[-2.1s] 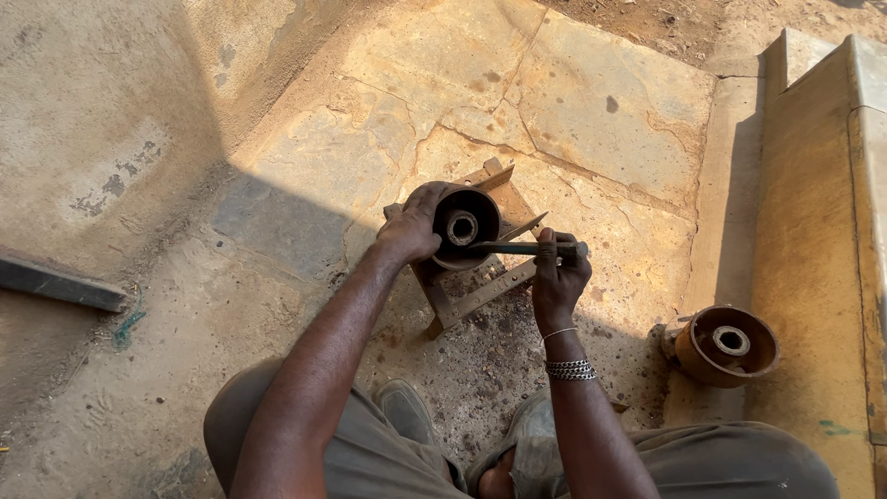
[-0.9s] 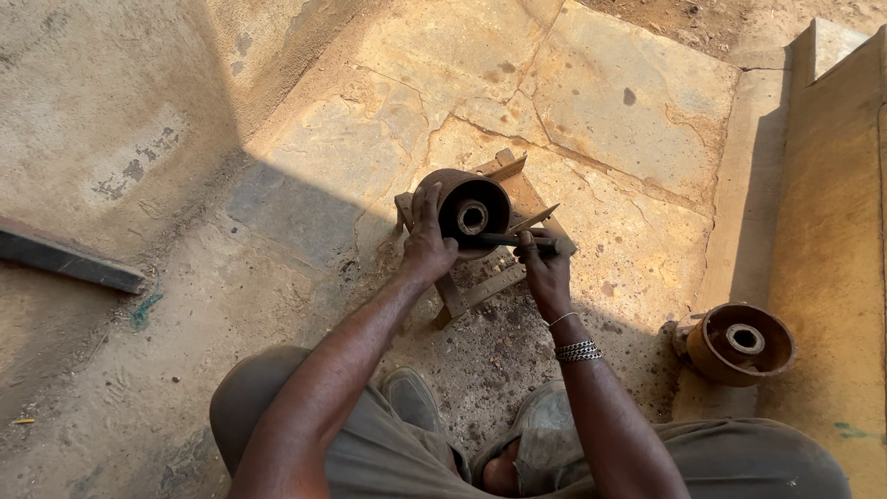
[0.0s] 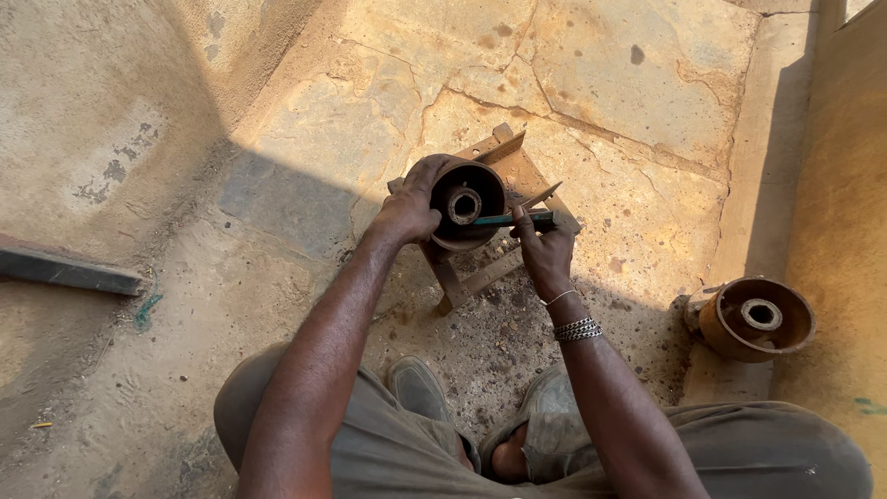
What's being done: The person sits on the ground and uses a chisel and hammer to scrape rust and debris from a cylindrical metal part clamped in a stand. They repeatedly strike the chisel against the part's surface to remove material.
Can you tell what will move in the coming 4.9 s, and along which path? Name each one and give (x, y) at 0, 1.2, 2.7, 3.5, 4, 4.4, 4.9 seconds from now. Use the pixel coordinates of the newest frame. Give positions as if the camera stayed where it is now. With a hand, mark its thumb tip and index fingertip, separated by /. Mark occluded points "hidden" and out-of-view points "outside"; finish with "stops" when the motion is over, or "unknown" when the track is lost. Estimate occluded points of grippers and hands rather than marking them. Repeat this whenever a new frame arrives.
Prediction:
long dark green chisel: (514, 220) (511, 211) (509, 255) (466, 278) (471, 271) (480, 276) (463, 279)
left hand: (429, 223)/(439, 157) (429, 217)/(422, 166) (415, 200)/(419, 168) (418, 198)/(423, 166) (418, 200)/(425, 162) (416, 206)/(425, 166) (426, 201)/(426, 163)
right hand: (519, 215)/(523, 233) (544, 202)/(537, 203) (529, 250)/(535, 246) (453, 287)/(462, 283) (457, 281)/(466, 274) (478, 272)/(480, 266) (457, 291)/(468, 288)

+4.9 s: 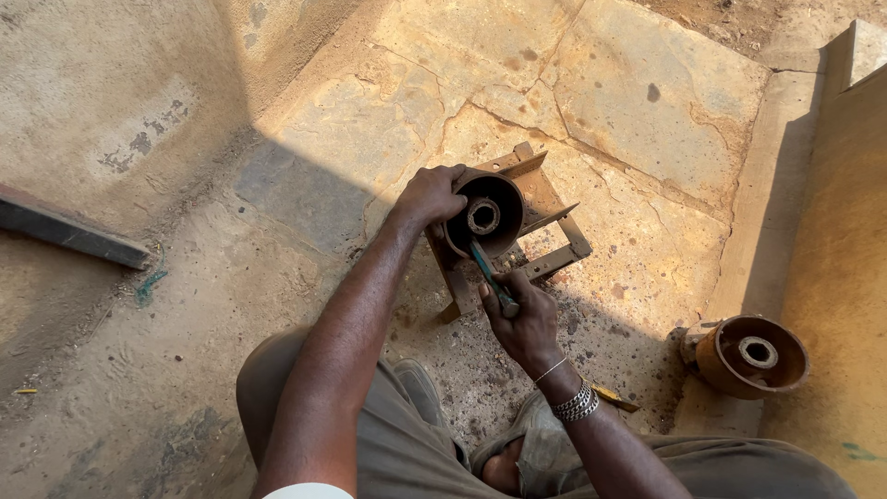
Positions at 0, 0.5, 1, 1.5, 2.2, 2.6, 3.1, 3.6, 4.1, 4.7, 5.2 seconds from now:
long dark green chisel: (492, 277) (487, 273) (561, 208) (522, 183) (499, 196) (510, 187) (517, 181) (547, 206) (570, 208) (589, 214) (587, 250)
left hand: (460, 203)/(462, 167) (479, 191)/(464, 175) (451, 237)/(450, 168) (461, 235)/(457, 171) (462, 240)/(456, 169) (464, 240)/(457, 169) (464, 236)/(456, 170) (458, 241)/(455, 170) (456, 237)/(450, 170) stops
right hand: (486, 289)/(496, 287) (480, 280)/(482, 274) (566, 205)/(567, 204) (520, 178)/(527, 177) (490, 192)/(496, 186) (505, 195)/(509, 184) (519, 190)/(520, 183) (539, 207)/(545, 204) (569, 187)/(569, 191) (626, 201)/(621, 198) (638, 244)/(627, 240)

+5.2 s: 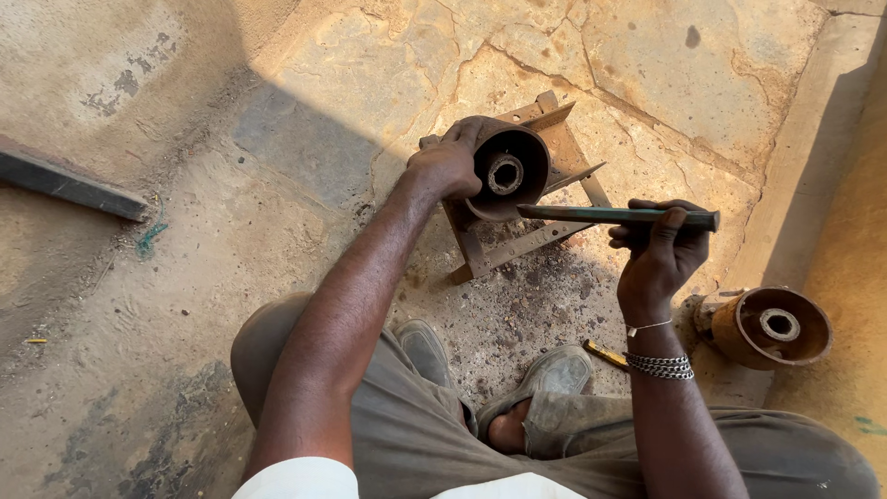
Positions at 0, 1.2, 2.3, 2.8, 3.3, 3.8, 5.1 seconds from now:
dark rusty metal drum with bolt holes: (503, 169) (509, 176) (514, 181) (519, 174) (515, 177) (506, 170) (296, 198)
long dark green chisel: (617, 216) (627, 233) (628, 211) (613, 189) (623, 192) (626, 277) (594, 305)
left hand: (463, 193)/(472, 114) (511, 153)/(499, 127) (524, 186)/(533, 172) (514, 134)/(519, 111) (512, 135)/(516, 124) (476, 107)/(489, 102) (319, 188)/(245, 123)
right hand: (677, 213)/(663, 208) (665, 216)/(649, 215) (657, 224)/(654, 214) (604, 180)/(596, 181) (620, 180)/(611, 185) (611, 274)/(619, 281) (660, 273)/(673, 255)

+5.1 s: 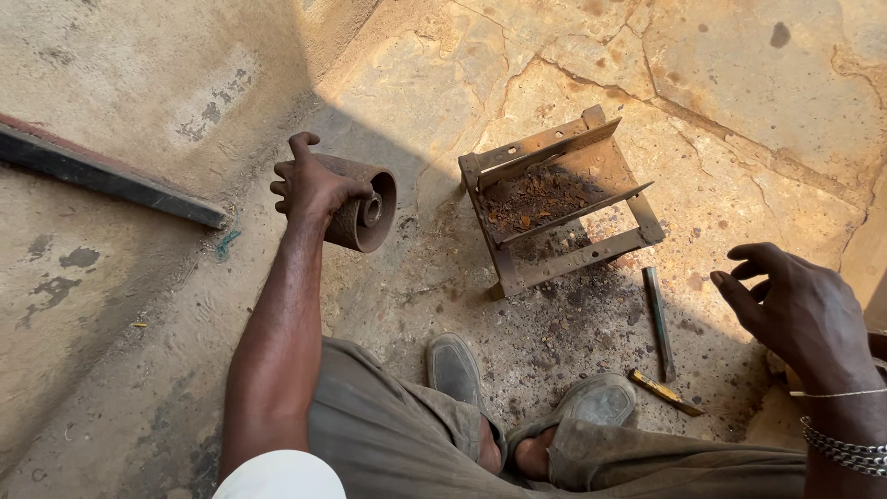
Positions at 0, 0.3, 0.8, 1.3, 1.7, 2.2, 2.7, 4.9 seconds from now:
dark rusty metal drum with bolt holes: (353, 204) (332, 200) (366, 202) (408, 241) (427, 222) (434, 217) (433, 222) hidden
orange-brown rusty metal drum: outside outside outside outside outside outside outside (834, 329)
left hand: (372, 195)/(313, 141) (364, 200)/(305, 158) (402, 233)/(381, 175) (399, 194)/(368, 179) (440, 261)/(400, 189) (455, 255)/(436, 183) (453, 227)/(422, 173) (574, 312)/(579, 267)
right hand: (722, 286)/(742, 266) (732, 275)/(761, 252) (715, 264)/(745, 254) (719, 282)/(743, 260) (713, 293)/(736, 266) (692, 306)/(710, 273) (730, 271)/(756, 250) (779, 351)/(801, 340)

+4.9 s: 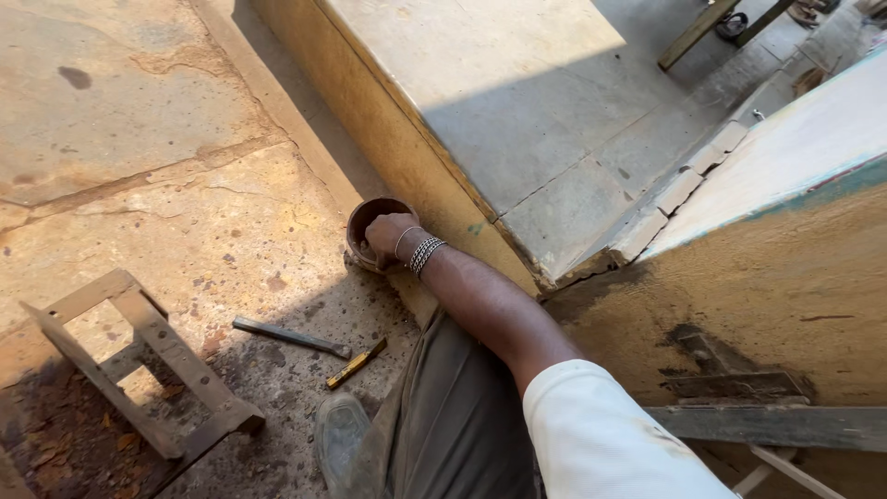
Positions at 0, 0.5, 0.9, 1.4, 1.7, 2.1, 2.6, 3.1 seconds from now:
orange-brown rusty metal drum: (381, 230) (406, 213) (411, 204) (406, 210) (398, 207) (372, 263) (136, 329) (145, 365)
right hand: (383, 266)/(383, 249) (395, 248)/(404, 245) (395, 238)/(405, 229) (395, 203)/(414, 196) (379, 198)/(399, 197) (357, 252)/(372, 242) (168, 288)/(169, 290) (179, 350)/(167, 342)

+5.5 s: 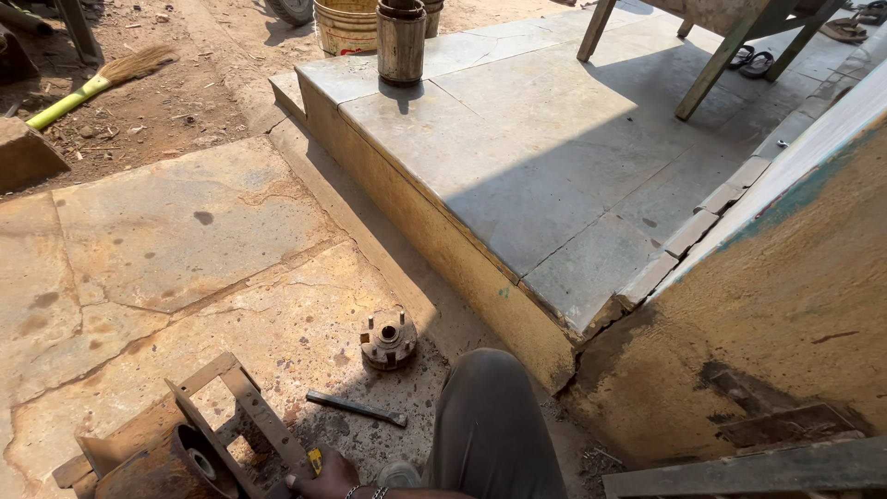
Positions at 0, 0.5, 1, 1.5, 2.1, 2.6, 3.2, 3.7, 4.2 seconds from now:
orange-brown rusty metal drum: (166, 469) (166, 469) (166, 469) (166, 469) (166, 469) (166, 469) (234, 477) (245, 459) (245, 456)
short yellow chisel: (316, 464) (322, 456) (311, 449) (239, 434) outside outside outside outside outside
right hand: (293, 478)/(319, 447) (297, 447)/(323, 426) (294, 450)/(304, 431) (204, 440)/(224, 424) outside (157, 492)/(167, 488) outside outside outside

